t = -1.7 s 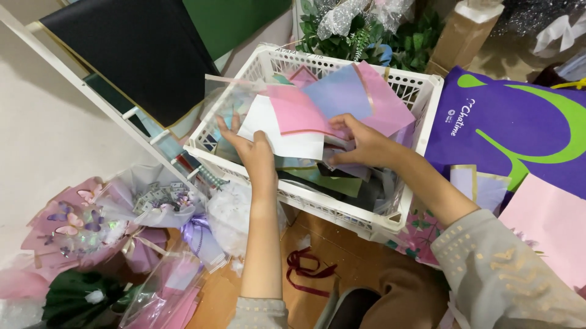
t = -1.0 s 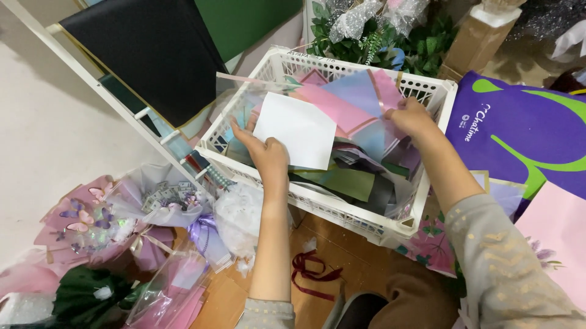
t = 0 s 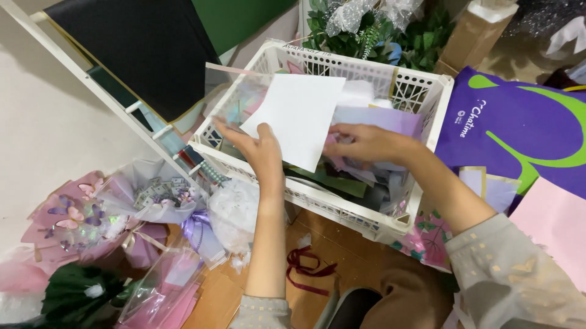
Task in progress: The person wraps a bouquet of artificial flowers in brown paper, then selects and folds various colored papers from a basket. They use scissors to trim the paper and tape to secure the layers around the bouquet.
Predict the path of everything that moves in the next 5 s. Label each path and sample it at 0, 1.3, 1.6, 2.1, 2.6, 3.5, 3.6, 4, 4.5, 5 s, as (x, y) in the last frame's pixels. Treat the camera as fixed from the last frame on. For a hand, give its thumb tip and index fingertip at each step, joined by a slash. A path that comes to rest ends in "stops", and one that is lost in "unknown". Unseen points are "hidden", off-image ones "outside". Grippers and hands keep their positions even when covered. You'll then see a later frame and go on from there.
white paper sheet: (298, 117) (349, 147) (348, 148) (349, 149) (350, 136) (356, 137) (351, 137) (399, 147) hidden hidden
white-to-lilac gradient paper sheet: hidden hidden hidden hidden (373, 85) (445, 7) outside (426, 24) (340, 113) (334, 105)
stack of slate blue paper sheets: hidden hidden hidden hidden (394, 146) (386, 53) (384, 42) (346, 82) (294, 132) (304, 138)
left hand: (264, 130)/(214, 118) (325, 148)/(324, 151) (324, 147)/(324, 150) (324, 147)/(324, 152) (326, 141)/(324, 143) (327, 140)/(326, 131) (326, 140)/(325, 130) (251, 118)/(236, 107) (251, 120)/(236, 111) (252, 121)/(241, 110)
right hand: (321, 148)/(328, 135) (371, 135)/(386, 109) (363, 119)/(375, 117) (370, 129)/(363, 118) (392, 99)/(375, 94) outside outside (461, 34)/(468, 14) (385, 112)/(375, 73) (362, 154)/(359, 131)

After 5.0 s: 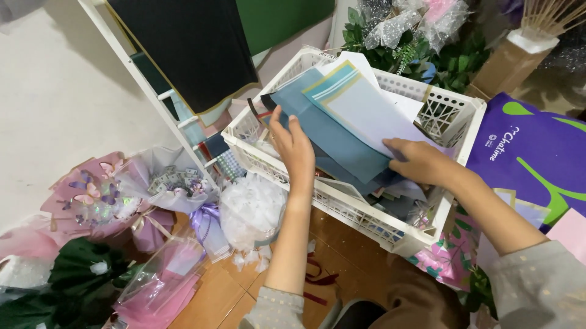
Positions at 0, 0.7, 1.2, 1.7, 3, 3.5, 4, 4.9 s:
white-to-lilac gradient paper sheet: (366, 114) (353, 144) (354, 133) (356, 137) (398, 110) (372, 147) (344, 135) (345, 144)
teal paper sheet with gold border: (330, 84) (289, 102) (294, 91) (300, 86) (353, 36) (326, 105) (337, 62) (317, 84)
pale lavender paper sheet with gold border: hidden hidden hidden hidden (404, 74) (371, 119) (414, 68) (402, 94)
stack of slate blue paper sheets: (334, 142) (341, 176) (329, 174) (331, 169) (358, 134) (353, 162) (366, 172) (366, 172)
left hand: (290, 119)/(278, 107) (309, 118)/(318, 140) (306, 118)/(312, 129) (305, 120)/(304, 137) (317, 113)/(329, 117) (348, 117)/(338, 138) (323, 125)/(318, 148) (312, 131)/(269, 104)
right hand: (389, 165)/(387, 142) (365, 174)/(355, 169) (417, 136)/(408, 133) (418, 131)/(408, 134) (444, 115)/(447, 92) (399, 150)/(385, 137) (471, 99)/(466, 82) (495, 96)/(486, 86)

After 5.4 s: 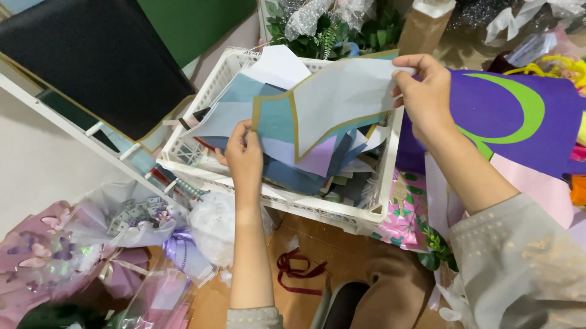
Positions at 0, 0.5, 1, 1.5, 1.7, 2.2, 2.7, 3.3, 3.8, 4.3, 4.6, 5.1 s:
white-to-lilac gradient paper sheet: (270, 142) (278, 139) (279, 127) (278, 140) (281, 137) (260, 135) (267, 201) (362, 288) outside outside outside outside
teal paper sheet with gold border: (279, 119) (283, 107) (288, 113) (277, 95) (276, 92) (246, 95) (195, 133) outside outside outside outside outside
pale lavender paper sheet with gold border: (343, 96) (328, 92) (338, 99) (362, 57) (373, 49) (385, 53) (333, 121) (325, 135) stops
left hand: (250, 134)/(264, 129) (271, 124)/(271, 143) (279, 130)/(281, 146) (228, 126)/(236, 143) (224, 126)/(233, 146) (202, 136)/(213, 125) (197, 199)/(184, 180) unknown
right hand: (398, 74)/(396, 64) (328, 138)/(344, 87) (314, 133)/(315, 114) (391, 75)/(390, 73) (403, 68)/(404, 67) (430, 65)/(432, 63) (385, 152)/(372, 127) (430, 218)/(401, 226) outside outside outside outside

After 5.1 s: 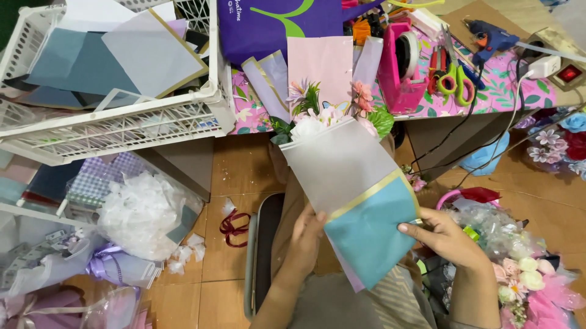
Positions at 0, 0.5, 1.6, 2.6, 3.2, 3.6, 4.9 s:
white-to-lilac gradient paper sheet: (339, 174) (314, 178) (262, 171) (275, 185) (319, 190) (351, 205) (353, 196)
teal paper sheet with gold border: (374, 228) (381, 229) (391, 223) (382, 212) (335, 208) stops
left hand: (324, 212)/(327, 189) (288, 200)/(303, 183) (228, 201)/(233, 180) (234, 198)/(243, 180) (281, 196)/(283, 177) (316, 205)/(315, 179) (353, 238)/(354, 216)
right hand: (401, 226)/(392, 228) (413, 223)/(401, 217) (397, 199)/(402, 211) (388, 193)/(396, 185) (396, 196)/(374, 191) (388, 229)/(380, 198) (345, 241)/(342, 214)

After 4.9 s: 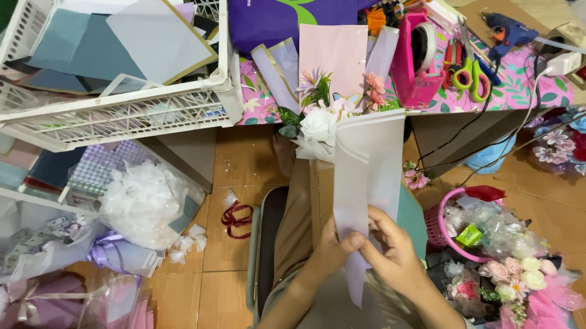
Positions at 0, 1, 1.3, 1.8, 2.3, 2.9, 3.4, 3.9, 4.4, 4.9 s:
white-to-lilac gradient paper sheet: (364, 192) (330, 186) (331, 189) (325, 212) (324, 213) (323, 211) (323, 211) (322, 210) (316, 207) (315, 205)
piece of clear tape: hidden hidden hidden hidden hidden hidden hidden (440, 84) (437, 99) (387, 166)
left hand: (363, 235)/(363, 212) (338, 204)/(343, 197) (336, 202)/(343, 199) (316, 194)/(322, 194) (306, 190)/(311, 180) (304, 189)/(308, 180) stops
right hand: (356, 238)/(352, 211) (371, 226)/(364, 209) (372, 224)/(370, 203) (354, 245)/(355, 249) (446, 81)/(450, 76) (437, 63)/(437, 69) (444, 81)/(441, 86) (439, 83)/(443, 90) (439, 101)/(441, 105) (388, 163)/(390, 156)

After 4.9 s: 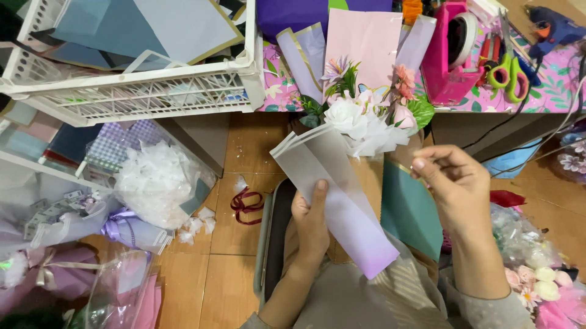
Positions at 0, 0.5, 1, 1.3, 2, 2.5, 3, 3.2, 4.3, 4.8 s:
white-to-lilac gradient paper sheet: (335, 199) (338, 200) (342, 198) (345, 198) (344, 204) (344, 195) (406, 167) (364, 148) (314, 129) (371, 113)
teal paper sheet with gold border: (409, 210) (409, 210) (409, 210) (409, 210) (409, 210) (409, 210) (409, 210) (409, 210) (495, 192) (395, 209)
piece of clear tape: (414, 165) (353, 197) (355, 199) (356, 198) hidden hidden hidden hidden hidden hidden
left hand: (322, 182)/(327, 176) (335, 184)/(333, 199) (342, 190)/(339, 210) (342, 195)/(345, 202) (339, 194)/(342, 193) (352, 187)/(343, 203) (365, 216)/(363, 208) (347, 202)/(345, 188) (315, 191)/(334, 175) (322, 202)/(356, 191)
right hand: (416, 162)/(419, 155) (354, 202)/(356, 195) (353, 202)/(358, 202) (359, 201)/(370, 202) (357, 210)/(360, 217) (357, 210)/(363, 217) (411, 178)/(407, 184) (434, 174)/(425, 173) (497, 208)/(500, 199) (409, 216)/(403, 199)

